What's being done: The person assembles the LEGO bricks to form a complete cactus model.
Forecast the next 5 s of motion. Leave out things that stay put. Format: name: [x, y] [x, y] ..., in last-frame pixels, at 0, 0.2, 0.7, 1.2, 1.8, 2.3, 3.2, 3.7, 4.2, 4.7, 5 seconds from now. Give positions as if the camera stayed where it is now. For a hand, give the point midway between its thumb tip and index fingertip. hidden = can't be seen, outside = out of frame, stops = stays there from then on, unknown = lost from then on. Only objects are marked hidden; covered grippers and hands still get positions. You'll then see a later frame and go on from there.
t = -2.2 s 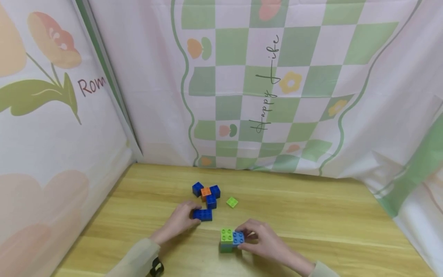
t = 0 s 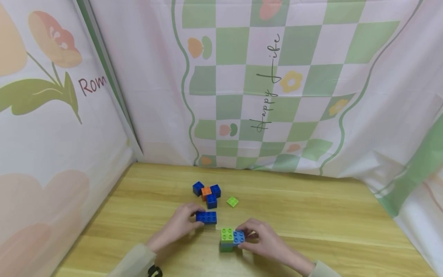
long dark blue 2x4 brick: [206, 218] [207, 218] [210, 217] [211, 219] [213, 221] [216, 224] [219, 228] stops
left hand: [214, 218] [215, 218] [217, 216] [218, 219] [220, 221] [224, 224] [226, 229] [227, 232] stops

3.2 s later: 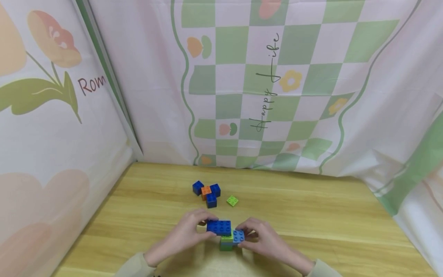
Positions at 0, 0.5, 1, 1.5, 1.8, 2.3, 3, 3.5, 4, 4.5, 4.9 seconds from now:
left hand: [226, 228] [227, 231] [229, 230] [229, 231] [229, 230] [230, 231] [230, 231] [230, 232] [232, 230] [225, 219] [219, 211]

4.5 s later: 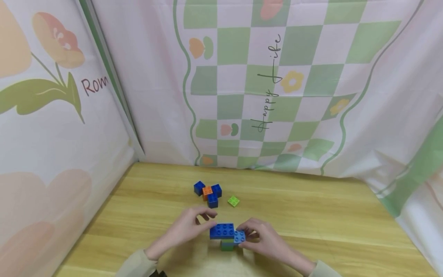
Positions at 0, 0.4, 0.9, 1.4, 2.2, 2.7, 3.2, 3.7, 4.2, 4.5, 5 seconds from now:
left hand: [226, 219] [221, 212] [213, 204] [208, 198] [206, 191] [206, 188] stops

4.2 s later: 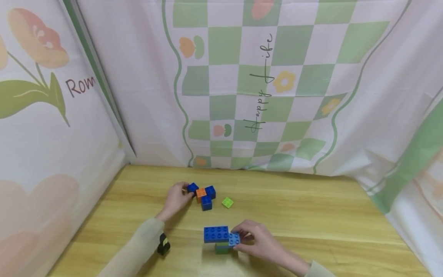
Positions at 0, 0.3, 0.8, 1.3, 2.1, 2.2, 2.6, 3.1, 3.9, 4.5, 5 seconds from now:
dark blue 2x2 brick: [192, 189] [192, 189] [190, 187] [186, 188] [190, 199] [191, 200] [194, 205] [196, 210] [202, 222] [203, 225] [202, 226]
left hand: [201, 190] [200, 190] [198, 189] [195, 189] [197, 198] [198, 200] [201, 205] [204, 209] [209, 220] [210, 223] [210, 225]

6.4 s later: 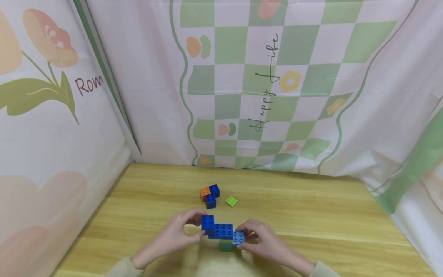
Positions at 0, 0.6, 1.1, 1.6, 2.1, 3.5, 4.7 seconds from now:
right hand: [245, 240] [243, 235] [238, 231] stops

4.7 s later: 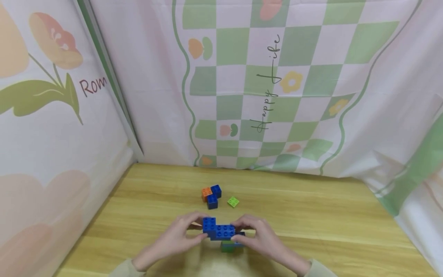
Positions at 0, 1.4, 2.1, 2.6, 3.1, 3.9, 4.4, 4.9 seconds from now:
left hand: [220, 227] [231, 235] [233, 236] stops
right hand: [240, 232] [240, 232] [247, 218] [250, 208] [249, 203] [244, 203] stops

